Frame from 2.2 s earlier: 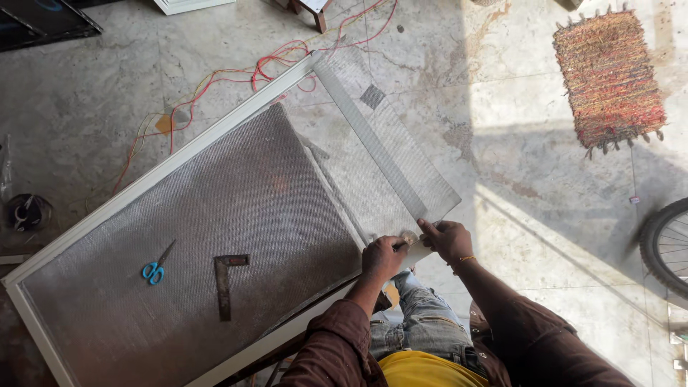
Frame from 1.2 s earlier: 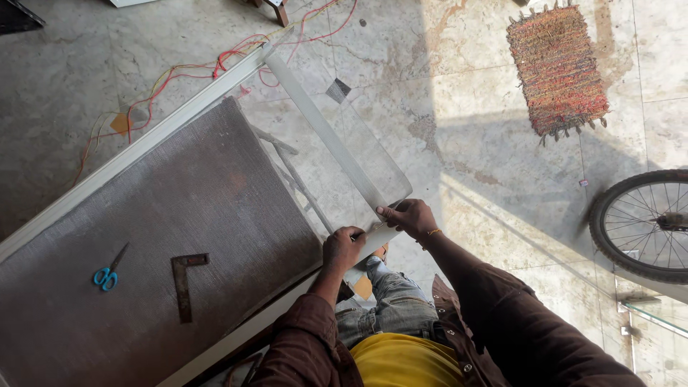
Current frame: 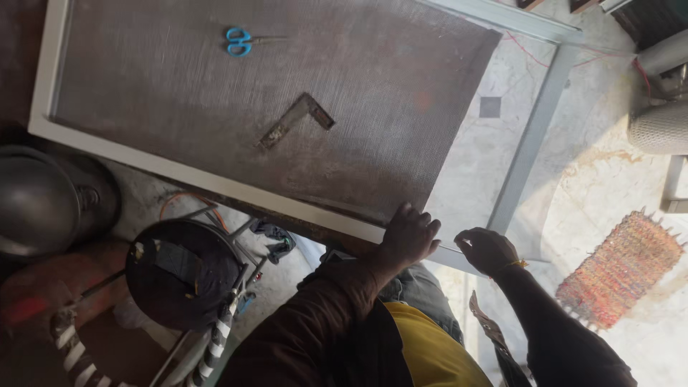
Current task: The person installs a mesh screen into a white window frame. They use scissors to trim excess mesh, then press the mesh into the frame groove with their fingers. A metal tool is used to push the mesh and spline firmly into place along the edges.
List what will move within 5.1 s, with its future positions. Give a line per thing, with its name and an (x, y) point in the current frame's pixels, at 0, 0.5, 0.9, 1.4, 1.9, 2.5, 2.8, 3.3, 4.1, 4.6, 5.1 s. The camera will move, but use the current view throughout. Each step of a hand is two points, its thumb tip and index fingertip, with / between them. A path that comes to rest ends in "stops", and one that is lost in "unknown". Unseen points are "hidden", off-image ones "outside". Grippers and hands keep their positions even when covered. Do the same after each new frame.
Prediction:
metal try square: (295, 114) (295, 114) (295, 114) (295, 114) (295, 114) (238, 158) (229, 172) (223, 170) (180, 174) (193, 189) (243, 174)
mesh screen sheet: (296, 108) (296, 108) (296, 108) (298, 122) (265, 114) stops
left hand: (438, 241)/(430, 221) (372, 213)/(356, 199) (334, 197)/(301, 214) (322, 197)/(298, 219) (329, 205)/(301, 217) (327, 203)/(299, 214) (329, 203)/(299, 214) (329, 200)/(301, 213) (327, 196)/(298, 209) (321, 196)/(291, 212) (314, 196)/(284, 215)
right hand: (457, 239)/(457, 238) (435, 226)/(437, 218) (417, 187)/(414, 185) (402, 212)/(402, 195) (275, 135)/(276, 111) (290, 145)/(287, 144) (282, 158)/(282, 155) (281, 154)/(283, 148) (250, 153)/(246, 146) (260, 161)/(258, 154) (289, 156)/(287, 154)

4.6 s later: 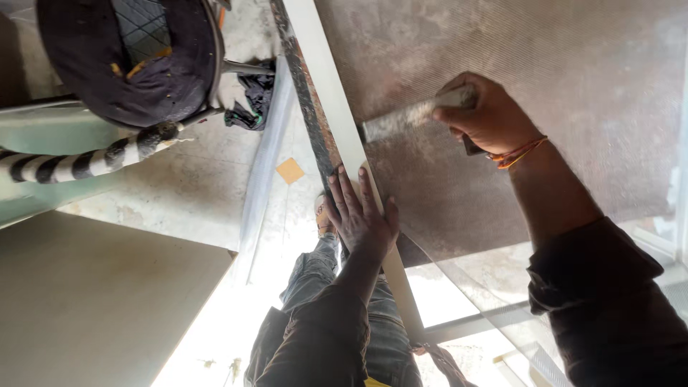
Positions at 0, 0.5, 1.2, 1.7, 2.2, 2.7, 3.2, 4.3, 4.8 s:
metal try square: (425, 112) (430, 145) (427, 136) (483, 190) (453, 333) (459, 345) (445, 181) (421, 193) (412, 164)
white window frame: (333, 97) (333, 97) (333, 97) (333, 97) (333, 97) (333, 97) (333, 97) (333, 97) (344, 147)
mesh screen sheet: (532, 108) (532, 108) (532, 108) (532, 108) (532, 108) (547, 158) (544, 123) (544, 123) (526, 96)
left hand: (391, 200)/(360, 168) (389, 190)/(354, 161) (396, 200)/(362, 164) (394, 197)/(360, 161) (405, 210)/(364, 181) (415, 246)/(391, 227) (418, 239)/(385, 223) (416, 236)/(381, 219) (417, 231)/(379, 215)
right hand: (433, 114)/(440, 104) (441, 145)/(440, 134) (438, 136)/(441, 127) (489, 184)/(494, 196) (466, 321)/(443, 280) (472, 326)/(460, 311) (463, 178)/(461, 179) (430, 194)/(435, 188) (423, 165)/(428, 161)

